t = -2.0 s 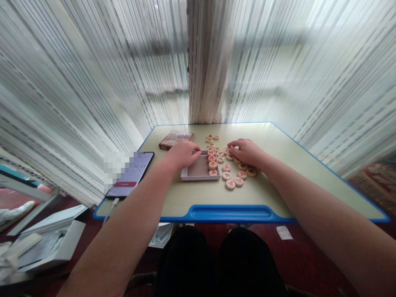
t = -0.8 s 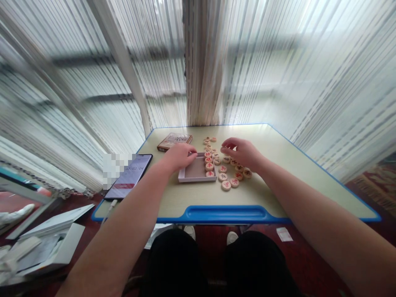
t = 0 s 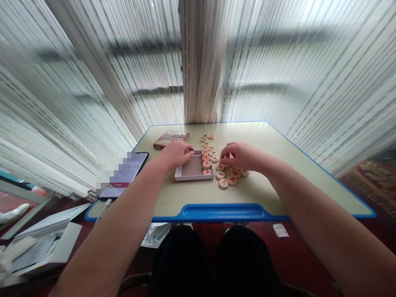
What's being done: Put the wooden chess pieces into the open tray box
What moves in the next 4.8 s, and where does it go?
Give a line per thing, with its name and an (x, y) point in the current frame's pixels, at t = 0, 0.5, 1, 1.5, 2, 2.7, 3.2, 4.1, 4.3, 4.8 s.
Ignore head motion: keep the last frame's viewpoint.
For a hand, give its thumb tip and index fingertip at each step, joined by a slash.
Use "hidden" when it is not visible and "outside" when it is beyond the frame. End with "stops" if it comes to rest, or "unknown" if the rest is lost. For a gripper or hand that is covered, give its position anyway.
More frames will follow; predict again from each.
round wooden chess piece with red character: (223, 183) (222, 182) (215, 168) (209, 174) stops
left hand: (193, 152)/(193, 153) (187, 150)/(192, 152) (188, 151)/(194, 153) (189, 153)/(195, 154) (188, 152)/(195, 154) (206, 163)/(199, 164) (206, 170)/(200, 171) (205, 175)/(197, 173) (205, 176)/(197, 173) (205, 172)/(196, 171)
right hand: (220, 162)/(222, 163) (228, 188)/(218, 183) (215, 173)/(212, 170) (212, 179)/(207, 177) (211, 176)/(206, 177) (212, 171)/(213, 172) (214, 170)/(213, 171) (211, 174)/(214, 173) (211, 172)/(214, 173) (215, 157)/(220, 163)

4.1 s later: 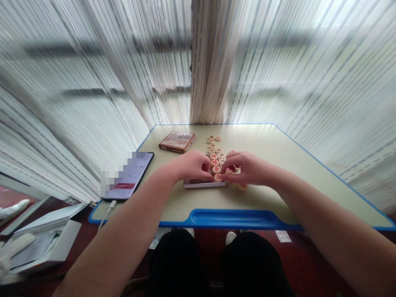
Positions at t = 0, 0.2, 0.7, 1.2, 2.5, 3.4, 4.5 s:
round wooden chess piece with red character: (218, 139) (218, 139) (218, 139) (218, 139) (224, 142) (208, 149) (207, 160)
left hand: (214, 179)/(205, 176) (214, 179)/(204, 175) (214, 175)/(203, 173) (207, 143)/(206, 143) (205, 149)/(206, 150) (210, 151)/(209, 148) (207, 162)/(206, 159)
right hand: (221, 177)/(223, 177) (221, 176)/(224, 177) (225, 160)/(229, 167) (231, 142)/(225, 142) (223, 143)/(221, 142) (206, 146)/(214, 147) (214, 140)/(214, 147)

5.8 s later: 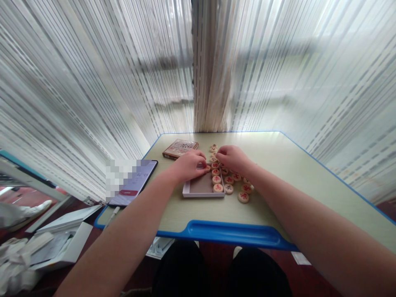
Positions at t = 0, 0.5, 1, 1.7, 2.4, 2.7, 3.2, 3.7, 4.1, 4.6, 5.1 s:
round wooden chess piece with red character: hidden hidden hidden (247, 175) (236, 170) (234, 167) (207, 170) stops
left hand: (209, 169)/(206, 169) (209, 170)/(209, 168) (197, 159)/(207, 154) (197, 164)/(207, 163) (196, 165)/(207, 165) (196, 165)/(207, 164) (196, 164)/(206, 165) (203, 166)/(208, 166) (205, 170)/(209, 168) (208, 170)/(210, 167) (210, 173)/(211, 168)
right hand: (217, 154)/(217, 159) (218, 154)/(218, 159) (232, 166)/(229, 164) (247, 178)/(243, 168) (241, 181)/(231, 174) (234, 176)/(234, 170) (205, 173)/(204, 167) (207, 170)/(206, 164) (207, 171)/(205, 166) (219, 151)/(215, 154) (217, 151)/(213, 153)

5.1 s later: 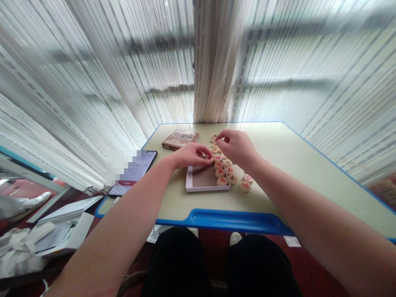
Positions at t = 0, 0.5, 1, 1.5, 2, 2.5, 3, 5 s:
left hand: (211, 163)/(213, 158) (213, 163)/(213, 157) (212, 164)/(212, 156) (213, 164)/(212, 157) (213, 164)/(212, 157) (214, 163)/(212, 155) (235, 144)/(233, 144) (187, 147)/(190, 150)
right hand: (219, 141)/(215, 142) (219, 157)/(214, 156) (219, 156)/(214, 156) (219, 157)/(217, 156) (221, 143)/(221, 146) (237, 122)/(234, 126) (283, 150)/(274, 149) (212, 164)/(204, 154)

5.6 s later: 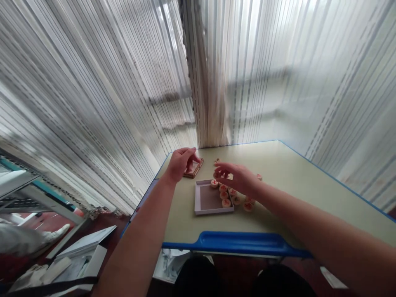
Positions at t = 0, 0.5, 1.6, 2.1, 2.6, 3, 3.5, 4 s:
left hand: (196, 150)/(197, 160) (212, 177)/(211, 181) (216, 174)/(216, 169) (215, 173)/(216, 169) (218, 178)/(214, 171) (219, 176)/(215, 167) (218, 176)/(215, 171) (219, 176)/(215, 165)
right hand: (219, 179)/(213, 169) (213, 182)/(212, 179) (216, 172)/(217, 167) (218, 171)/(218, 166) (218, 171)/(220, 164) (218, 170)/(222, 167) (218, 170)/(221, 169) (217, 171)/(219, 170)

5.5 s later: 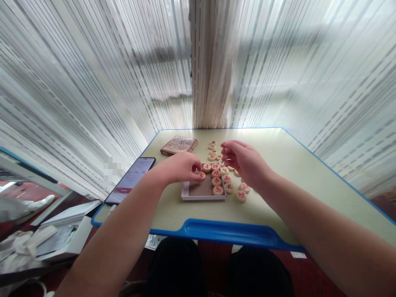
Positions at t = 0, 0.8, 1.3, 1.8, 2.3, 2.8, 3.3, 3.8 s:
right hand: (222, 144)/(222, 147) (219, 147)/(219, 149) (219, 149)/(219, 151) (220, 160)/(221, 168) (219, 162)/(221, 169) (218, 163)/(219, 166) (240, 169)/(234, 167) (229, 182)/(230, 179)

